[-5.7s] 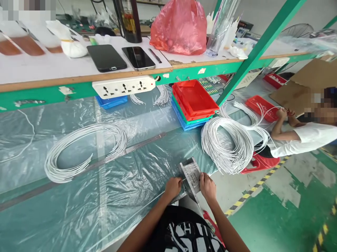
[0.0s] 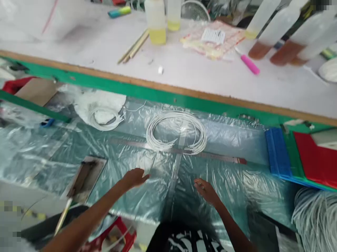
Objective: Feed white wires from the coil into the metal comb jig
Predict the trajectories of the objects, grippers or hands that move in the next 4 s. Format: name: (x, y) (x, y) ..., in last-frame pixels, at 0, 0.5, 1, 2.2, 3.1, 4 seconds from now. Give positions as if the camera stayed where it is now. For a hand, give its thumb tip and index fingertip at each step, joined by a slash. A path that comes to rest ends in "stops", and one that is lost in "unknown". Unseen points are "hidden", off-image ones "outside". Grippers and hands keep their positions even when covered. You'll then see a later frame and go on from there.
white wire: hidden (167, 246) hidden (205, 213) stops
right hand: (195, 182)/(193, 182) outside outside outside outside outside

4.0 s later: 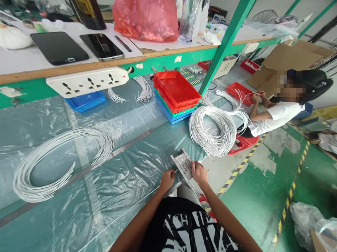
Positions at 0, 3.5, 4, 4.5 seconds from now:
white wire: (125, 211) (6, 204) hidden hidden
left hand: (173, 172)/(175, 175) outside unknown
right hand: (193, 162)/(193, 167) (94, 151)/(103, 154) (103, 211)/(115, 211) (157, 234)/(163, 235)

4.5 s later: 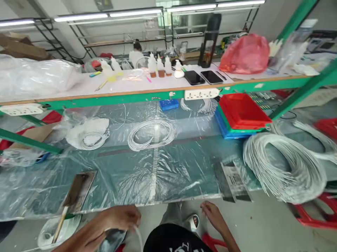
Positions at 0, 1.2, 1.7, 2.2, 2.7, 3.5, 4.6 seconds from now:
white wire: hidden (210, 172) (191, 178) (186, 178) stops
right hand: (199, 203)/(201, 212) (247, 171)/(244, 170) (240, 170)/(239, 170) stops

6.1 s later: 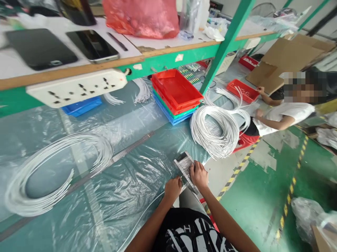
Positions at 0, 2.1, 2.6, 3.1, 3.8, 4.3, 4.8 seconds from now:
white wire: (143, 213) (31, 173) hidden hidden hidden hidden hidden
white wire: hidden hidden hidden outside outside outside (114, 243)
left hand: (179, 180)/(180, 181) (20, 231)/(29, 224) unknown
right hand: (194, 164)/(194, 161) (95, 172)/(102, 171) outside outside (175, 225)/(163, 218) (176, 195)/(170, 198) (183, 184)/(180, 178)

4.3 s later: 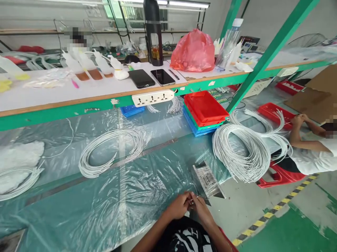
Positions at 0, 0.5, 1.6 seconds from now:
white wire: (145, 228) (138, 209) (135, 220)
left hand: (191, 199)/(194, 201) (189, 187)/(191, 192) (192, 193)/(195, 196)
right hand: (191, 191)/(185, 195) (200, 184)/(197, 181) (204, 180)/(205, 172)

